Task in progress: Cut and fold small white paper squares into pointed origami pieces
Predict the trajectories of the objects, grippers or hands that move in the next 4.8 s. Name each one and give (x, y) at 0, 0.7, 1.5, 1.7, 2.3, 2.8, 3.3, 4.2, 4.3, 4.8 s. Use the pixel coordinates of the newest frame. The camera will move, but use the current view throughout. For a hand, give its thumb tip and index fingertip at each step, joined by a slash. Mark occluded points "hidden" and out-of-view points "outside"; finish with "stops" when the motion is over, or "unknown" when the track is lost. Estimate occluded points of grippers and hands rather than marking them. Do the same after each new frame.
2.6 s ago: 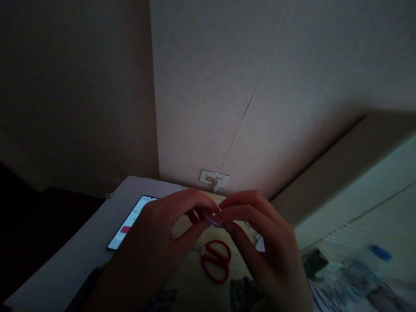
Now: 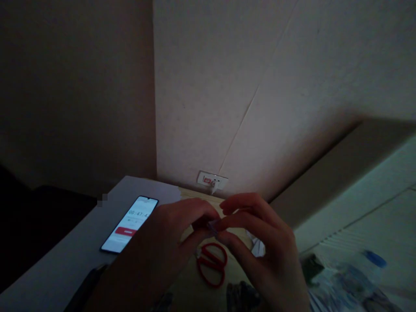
small white folded paper: (213, 228) (206, 223) (210, 222) (210, 219) (210, 214) (207, 216) (205, 216) (207, 212) (207, 211) (207, 201)
left hand: (208, 226)/(217, 232) (202, 220)/(210, 226) (206, 219)/(211, 221) (201, 212)/(209, 212) (210, 218)/(216, 194) (217, 220)/(218, 207) (205, 211)/(213, 203) (204, 207)/(197, 228) (202, 202)/(197, 223) (200, 198)/(199, 200)
right hand: (216, 227)/(213, 233) (207, 222)/(208, 231) (212, 215)/(212, 229) (208, 218)/(203, 220) (213, 218)/(207, 222) (207, 220)/(209, 223) (211, 214)/(217, 210) (211, 228)/(213, 218) (216, 224)/(214, 219) (227, 210)/(227, 205)

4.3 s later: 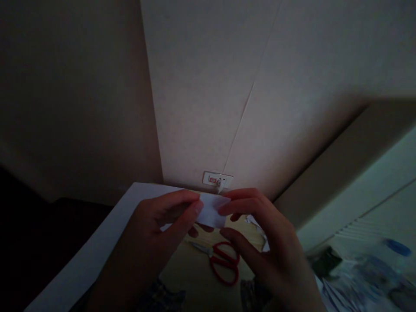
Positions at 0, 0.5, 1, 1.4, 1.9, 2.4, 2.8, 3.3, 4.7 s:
small white folded paper: (212, 211) (211, 201) (212, 206) (211, 205) (213, 207) (215, 203) (212, 204) (209, 206) (211, 212)
left hand: (206, 202)/(203, 222) (204, 198)/(203, 201) (203, 202)/(203, 211) (203, 196)/(200, 212) (202, 198)/(203, 212) (207, 202)/(210, 213) (205, 199)/(215, 211) (207, 201)/(211, 196) (220, 220)/(224, 199)
right hand: (222, 223)/(219, 218) (232, 208)/(231, 203) (228, 208)/(227, 214) (230, 204)/(228, 215) (227, 206)/(225, 213) (231, 205)/(230, 209) (231, 205)/(226, 211) (225, 208)/(220, 215) (228, 206)/(224, 212)

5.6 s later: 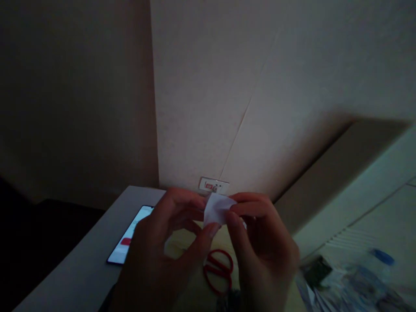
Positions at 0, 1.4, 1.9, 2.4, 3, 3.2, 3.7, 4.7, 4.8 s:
small white folded paper: (218, 210) (214, 211) (218, 210) (216, 210) (212, 221) (213, 223) (211, 227) (206, 219) (207, 220)
left hand: (212, 220)/(209, 216) (194, 214)/(205, 217) (199, 213)/(215, 217) (196, 210)/(209, 211) (195, 210)/(208, 217) (200, 213)/(210, 222) (191, 214)/(200, 227) (204, 211)/(202, 217) (203, 213)/(204, 215)
right hand: (228, 212)/(227, 224) (223, 213)/(220, 213) (217, 213)/(213, 212) (222, 212)/(214, 212) (223, 215)/(211, 217) (223, 215)/(208, 218) (225, 224)/(220, 215) (206, 229)/(204, 222) (206, 226)/(208, 222)

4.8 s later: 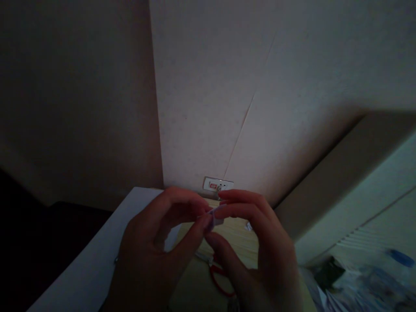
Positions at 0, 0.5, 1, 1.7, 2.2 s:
small white folded paper: (213, 219) (216, 221) (221, 219) (221, 215) (220, 222)
left hand: (208, 213)/(209, 215) (215, 214)/(210, 206) (217, 231)/(218, 208) (213, 218)/(216, 204) (215, 215)/(212, 208)
right hand: (212, 226)/(213, 222) (222, 220)/(215, 225) (224, 217)/(220, 224) (227, 218)/(226, 212) (220, 225)/(221, 221)

